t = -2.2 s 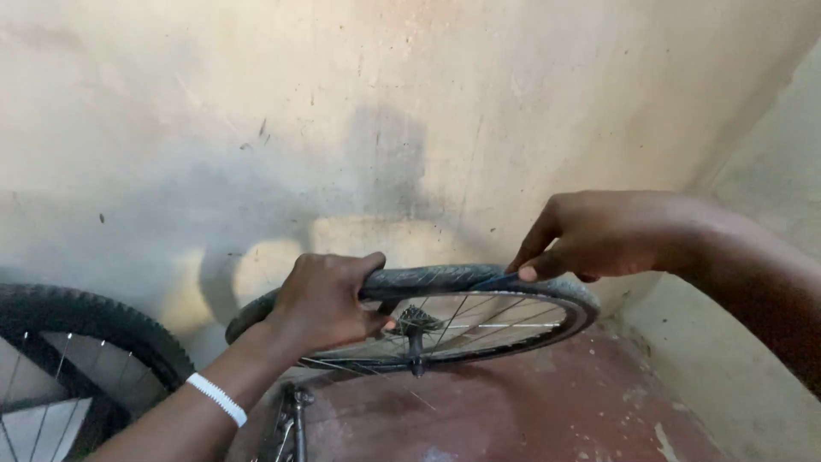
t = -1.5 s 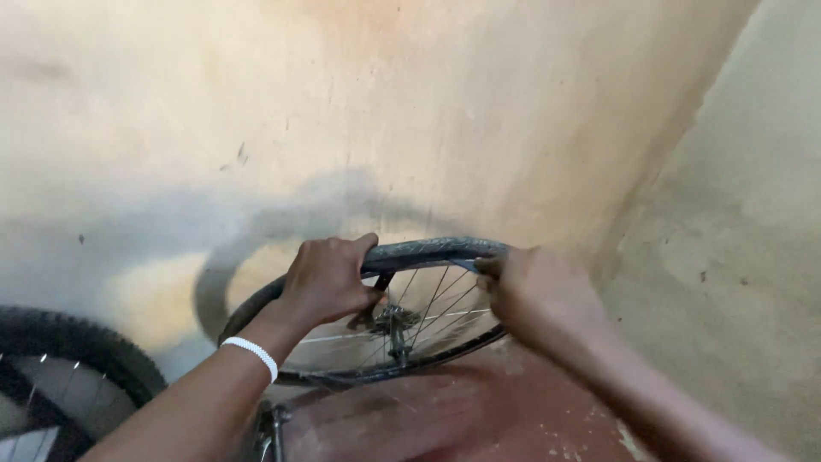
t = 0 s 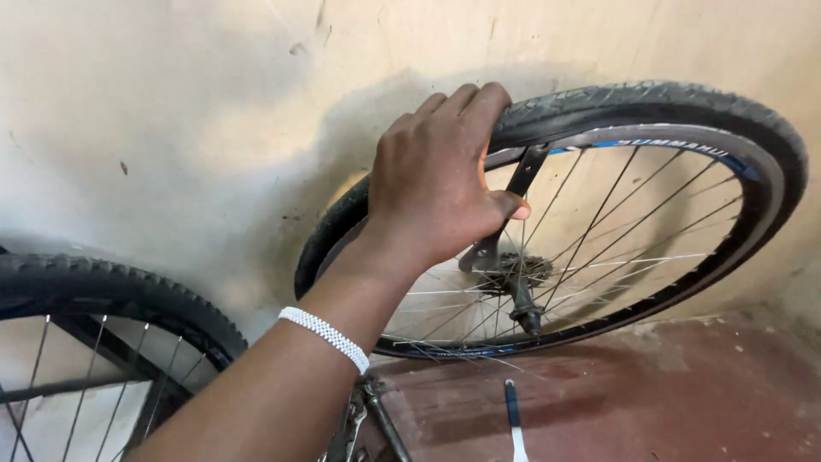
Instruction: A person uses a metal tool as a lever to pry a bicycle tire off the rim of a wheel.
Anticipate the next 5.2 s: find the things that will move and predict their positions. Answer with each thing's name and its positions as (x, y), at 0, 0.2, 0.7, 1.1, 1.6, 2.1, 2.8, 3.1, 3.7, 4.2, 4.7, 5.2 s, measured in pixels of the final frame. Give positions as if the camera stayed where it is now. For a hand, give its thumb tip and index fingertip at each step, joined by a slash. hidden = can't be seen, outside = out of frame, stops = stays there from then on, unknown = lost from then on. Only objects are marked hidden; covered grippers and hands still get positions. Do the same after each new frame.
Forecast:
bicycle wheel with thin worn tire: (545, 225) (520, 259) (520, 316) (554, 307) (552, 306) (555, 297) (562, 296) (531, 294) (551, 306) (552, 287) (556, 282) (570, 281)
flat black wrench: (505, 209) (484, 234) (508, 272) (539, 270) (540, 271) (543, 262) (544, 266) (539, 262) (539, 258) (543, 237) (546, 231) (550, 231)
screwdriver with dark handle: hidden hidden (772, 214) outside outside (819, 190) (794, 189) (771, 210) (750, 230) (738, 214) (797, 166) (775, 143)
left hand: (530, 216)/(496, 130) (509, 236)/(479, 157) (531, 290)/(495, 215) (557, 287)/(516, 208) (552, 286)/(519, 207) (555, 272)/(521, 211) (560, 268)/(532, 205) (560, 282)/(527, 201) (568, 279)/(523, 186) (568, 259)/(529, 169) (571, 258)/(534, 167) (567, 247)/(539, 171)

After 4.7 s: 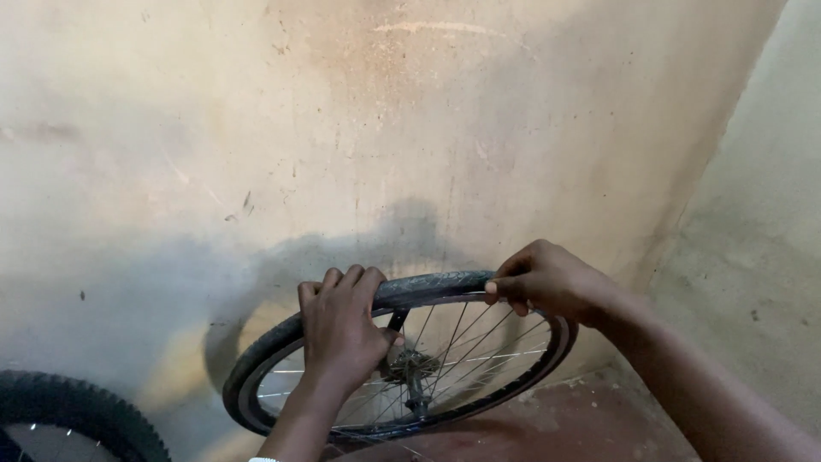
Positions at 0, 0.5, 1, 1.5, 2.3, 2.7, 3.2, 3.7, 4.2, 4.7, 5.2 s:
bicycle wheel with thin worn tire: (402, 357) (406, 355) (404, 357) (393, 358) (395, 357) (389, 358) (378, 358) (379, 353) (385, 353) stops
flat black wrench: (395, 325) (394, 325) (397, 324) (385, 320) (393, 313) (390, 312) (363, 321) (356, 320) (354, 328) (352, 335) (344, 341)
screwdriver with dark handle: (493, 290) (481, 279) (481, 284) (459, 297) (456, 294) (445, 293) (507, 283) (490, 275) (485, 270) (477, 273) (462, 282)
left hand: (411, 340)/(386, 287) (407, 334)/(384, 290) (412, 338)/(387, 293) (396, 332)/(372, 292) (402, 325)/(378, 288) (392, 322)/(376, 281) (376, 322)/(348, 278) (362, 320)/(346, 281) (369, 329)/(345, 287) (373, 338)/(347, 293) (367, 352)/(337, 301)
right hand: (485, 289)/(495, 308) (495, 278)/(485, 289) (494, 292)/(487, 296) (461, 301)/(462, 313) (454, 297)/(440, 319) (437, 294)/(421, 312) (506, 293)/(516, 289) (499, 283)/(487, 281) (494, 271)/(489, 281) (483, 269)/(493, 289) (475, 281)/(490, 295)

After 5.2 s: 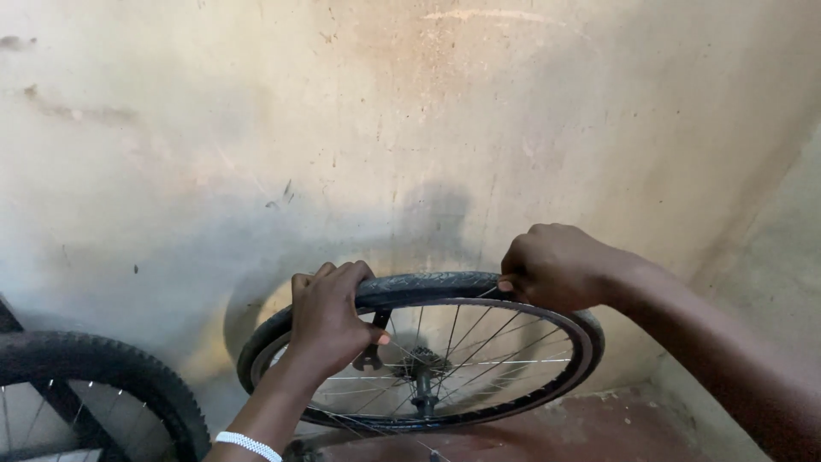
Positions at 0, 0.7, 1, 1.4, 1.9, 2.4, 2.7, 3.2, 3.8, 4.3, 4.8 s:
flat black wrench: (376, 334) (411, 328) (410, 315) (415, 309) (416, 312) (411, 313) (410, 325) (403, 344) (406, 341) (407, 335) (409, 323)
screwdriver with dark handle: (502, 285) (531, 304) (530, 300) (530, 295) (536, 282) (516, 270) (522, 281) (523, 305) (520, 318) (507, 311) (508, 305)
left hand: (399, 346)/(371, 293) (420, 334)/(407, 287) (425, 330)/(400, 284) (424, 308)/(410, 270) (426, 312)/(415, 274) (432, 312)/(409, 280) (425, 321)/(420, 294) (428, 353)/(423, 299) (424, 347)/(427, 309) (428, 338)/(426, 276) (429, 330)/(421, 293)
right hand: (515, 285)/(530, 301) (540, 299)/(534, 320) (464, 344)/(452, 364) (533, 297)/(527, 292) (541, 283)/(535, 288) (518, 270)/(509, 267) (525, 284)/(520, 279) (520, 310)/(517, 304) (519, 317)/(535, 327) (503, 316)/(498, 332) (495, 309)/(504, 322)

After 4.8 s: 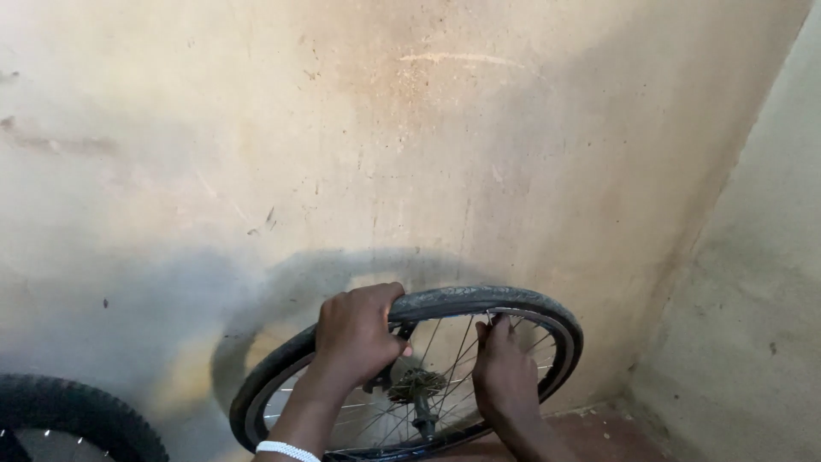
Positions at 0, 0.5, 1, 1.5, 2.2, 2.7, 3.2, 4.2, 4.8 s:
flat black wrench: (396, 344) (404, 339) (394, 334) (395, 336) (385, 354) (390, 356) (384, 360) (385, 353) (387, 360)
screwdriver with dark handle: (490, 322) (510, 319) (525, 309) (523, 303) (517, 298) (518, 303) (510, 311) (504, 320) (488, 333)
left hand: (416, 350)/(407, 314) (413, 348)/(402, 296) (407, 348)/(391, 302) (405, 339)/(391, 307) (404, 357)/(384, 315) (408, 359)/(389, 318) (402, 358)/(384, 320) (406, 348)/(388, 313) (408, 358)/(386, 322)
right hand: (478, 326)/(487, 339) (514, 323)/(509, 344) (530, 312)/(525, 314) (531, 299)/(532, 302) (524, 295)/(529, 302) (518, 303)/(525, 305) (519, 307)/(505, 305) (502, 324)/(506, 335) (477, 325)/(476, 341)

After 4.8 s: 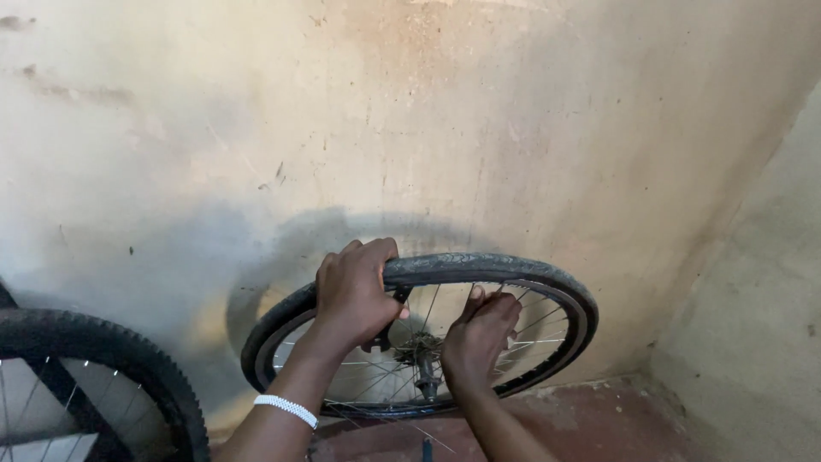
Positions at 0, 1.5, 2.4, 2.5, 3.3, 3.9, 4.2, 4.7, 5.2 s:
flat black wrench: (390, 316) (369, 319) (370, 316) stops
screwdriver with dark handle: (494, 295) (544, 288) (536, 270) (540, 270) (527, 269) (527, 267) (528, 267) (510, 274) (533, 261)
left hand: (411, 315)/(390, 279) (387, 316)/(367, 277) (391, 314)/(369, 276) (389, 313)/(367, 276) (385, 313)/(365, 278) stops
right hand: (482, 286)/(482, 304) (546, 289)/(541, 287) (545, 269)/(528, 272) (549, 268)/(535, 278) (536, 258)/(542, 279) (537, 261)/(549, 281) (536, 261)/(548, 281) (522, 267)/(525, 285) (539, 261)/(533, 259)

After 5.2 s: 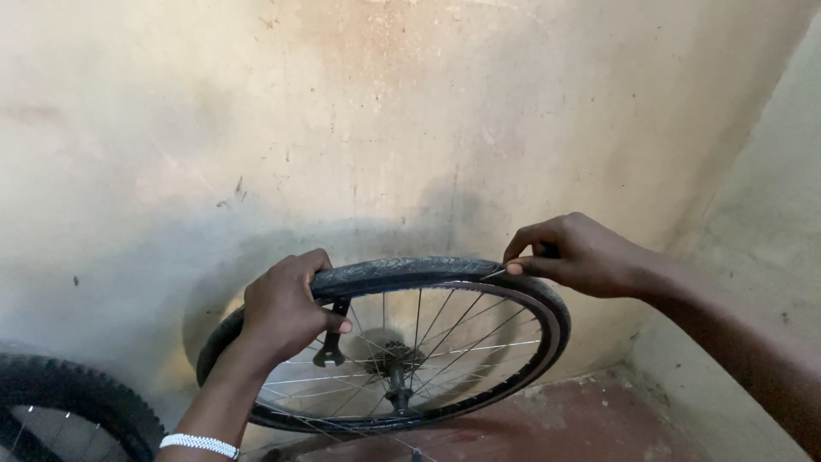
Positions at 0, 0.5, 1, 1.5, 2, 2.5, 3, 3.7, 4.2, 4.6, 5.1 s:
bicycle wheel with thin worn tire: (385, 346) (385, 343) (384, 343) (385, 343) (389, 341) (389, 340) (384, 339) (369, 335) (364, 334) (366, 344) (365, 342)
flat black wrench: (335, 332) (336, 330) (335, 330) (336, 329) (339, 328) (335, 328) (333, 327) (314, 324) (322, 319) (316, 327) (313, 329)
screwdriver with dark handle: (508, 268) (488, 283) (505, 268) (510, 265) (497, 267) (490, 269) (481, 270) (461, 262) (463, 269) (477, 269) (460, 270)
left hand: (351, 330)/(331, 293) (353, 325)/(333, 289) (351, 326)/(332, 289) (354, 324)/(335, 286) (359, 324)/(336, 289) (358, 322)/(335, 286) (356, 324)/(333, 286) (337, 319)/(313, 285) (338, 311)/(322, 279) (337, 321)/(318, 288) (333, 322)/(315, 291)
right hand: (514, 269)/(508, 266) (486, 278)/(473, 276) (503, 263)/(491, 262) (510, 258)/(497, 263) (500, 260)/(491, 264) (493, 260)/(488, 265) (492, 267)/(491, 272) (461, 260)/(453, 249) (461, 276)/(465, 229) (475, 269)/(474, 257) (462, 264)/(462, 254)

